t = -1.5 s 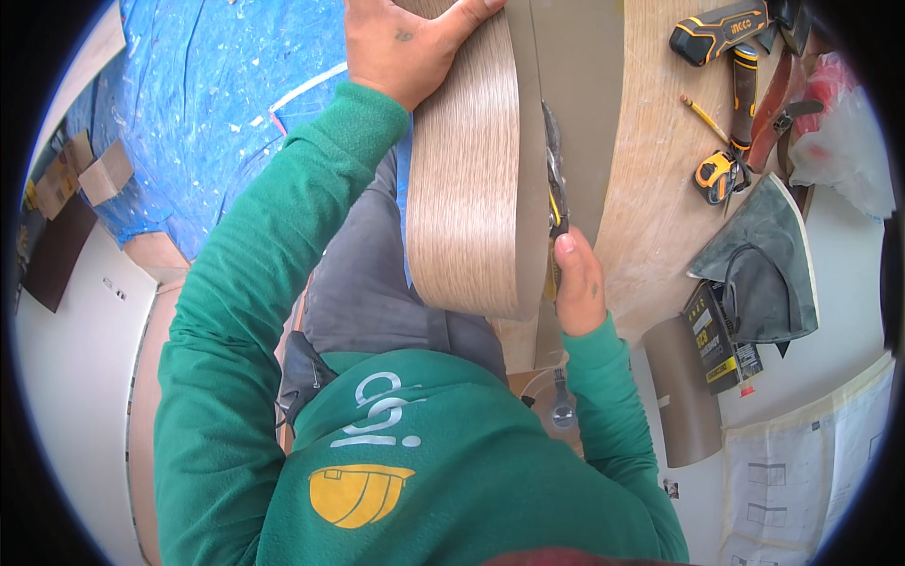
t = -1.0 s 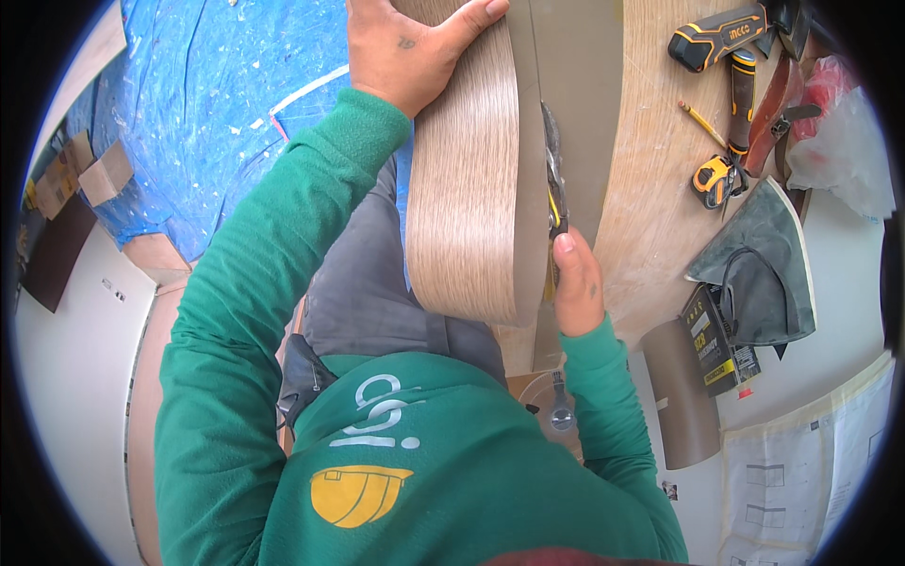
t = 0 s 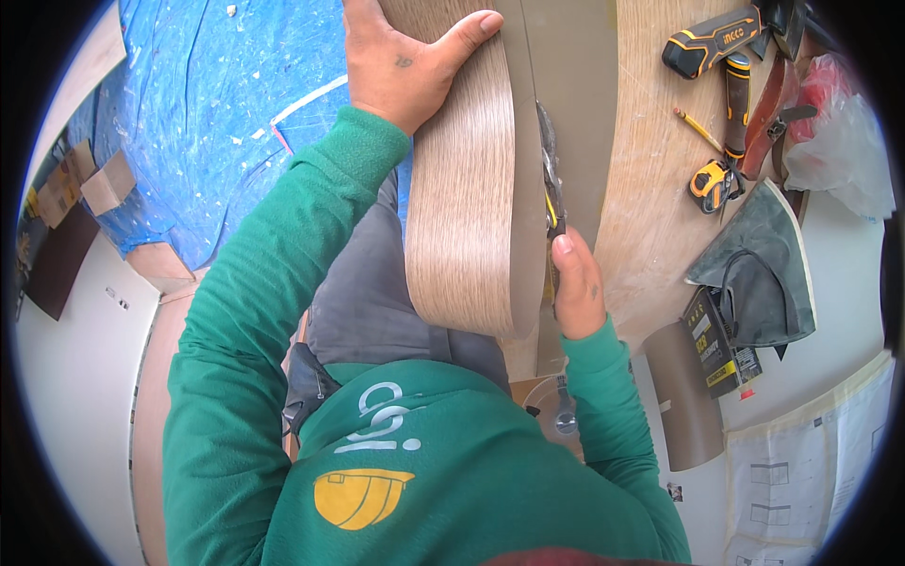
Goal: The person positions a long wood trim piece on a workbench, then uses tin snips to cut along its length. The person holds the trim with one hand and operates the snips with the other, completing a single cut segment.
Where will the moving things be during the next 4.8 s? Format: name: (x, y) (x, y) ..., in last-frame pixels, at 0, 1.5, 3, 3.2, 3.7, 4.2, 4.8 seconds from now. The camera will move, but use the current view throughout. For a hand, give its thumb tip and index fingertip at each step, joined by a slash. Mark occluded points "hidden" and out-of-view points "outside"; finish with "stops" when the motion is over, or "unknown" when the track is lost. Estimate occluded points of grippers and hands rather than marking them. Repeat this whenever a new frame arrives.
short curled wood-grain trim strip: (464, 134) (465, 117) hidden (468, 107) stops
yellow-handled tin snips: (554, 211) (553, 201) (553, 187) (555, 189) (554, 182) (554, 178) (554, 171)
right hand: (564, 233)/(538, 241) (561, 226)/(539, 232) (562, 214)/(541, 218) (559, 213)/(542, 219) (563, 209)/(541, 211) (565, 203)/(540, 212) (566, 196)/(539, 208)

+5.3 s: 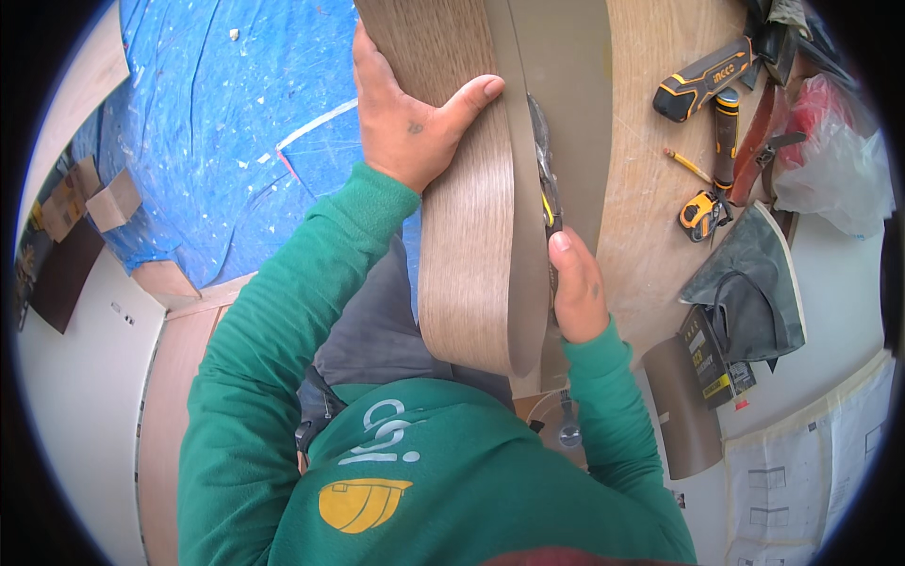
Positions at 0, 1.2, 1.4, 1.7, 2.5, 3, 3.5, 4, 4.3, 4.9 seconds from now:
short curled wood-grain trim strip: (471, 157) (470, 148) (470, 147) (470, 148) (469, 143) (469, 138) (469, 134) (468, 126) (458, 102) (509, 135)
yellow-handled tin snips: (552, 208) (552, 199) (552, 199) (553, 195) (552, 184) (552, 180) (553, 180) (571, 229) (579, 271) (586, 327)
left hand: (505, 83)/(399, 11) (497, 91)/(383, 14) (497, 92)/(378, 16) (498, 92)/(380, 19) (491, 87)/(389, 16) unknown
right hand: (563, 232)/(540, 242) (560, 223)/(545, 245) (562, 222)/(545, 244) (563, 218)/(545, 240) (563, 208)/(546, 234) (565, 205)/(546, 226) (562, 206)/(547, 227) (586, 260)/(564, 266) (588, 302)/(565, 297) (589, 344)/(567, 338)

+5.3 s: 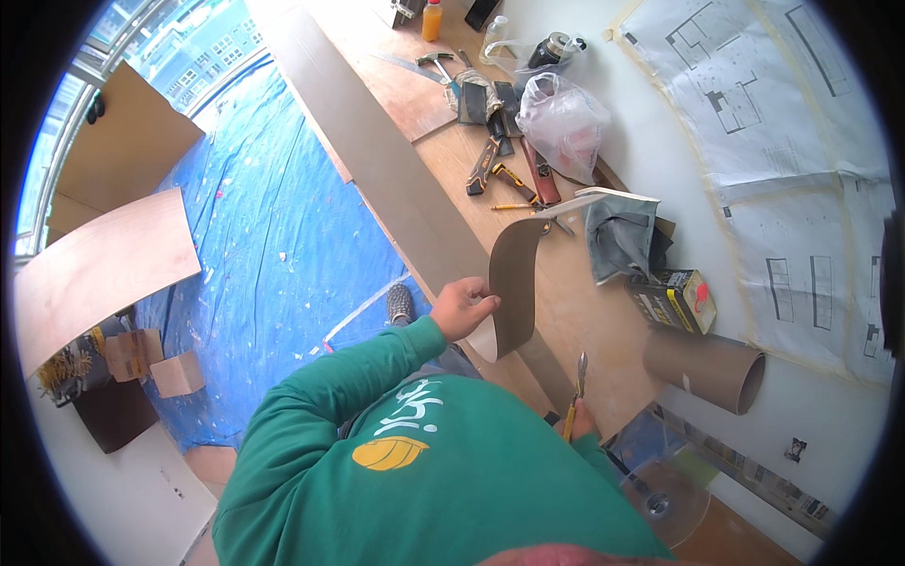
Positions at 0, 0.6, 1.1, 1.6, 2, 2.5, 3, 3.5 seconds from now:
short curled wood-grain trim strip: (515, 262) (362, 219) (397, 191) (451, 203) (428, 199) (418, 206) (420, 215) (423, 195)
yellow-handled tin snips: (577, 398) (549, 388) (530, 398) (542, 395) stops
left hand: (495, 299)/(489, 297) (356, 204)/(354, 205) (409, 210)/(402, 203) (452, 220)/(419, 207) (426, 204)/(390, 176) (418, 216)/(408, 200) (405, 243)/(409, 211) (408, 233)/(410, 189)
right hand: (580, 398)/(569, 410) (550, 395)/(543, 405) (527, 412)/(518, 424) (538, 411)/(525, 418) (537, 420)/(524, 430) (546, 414)/(529, 426) stops

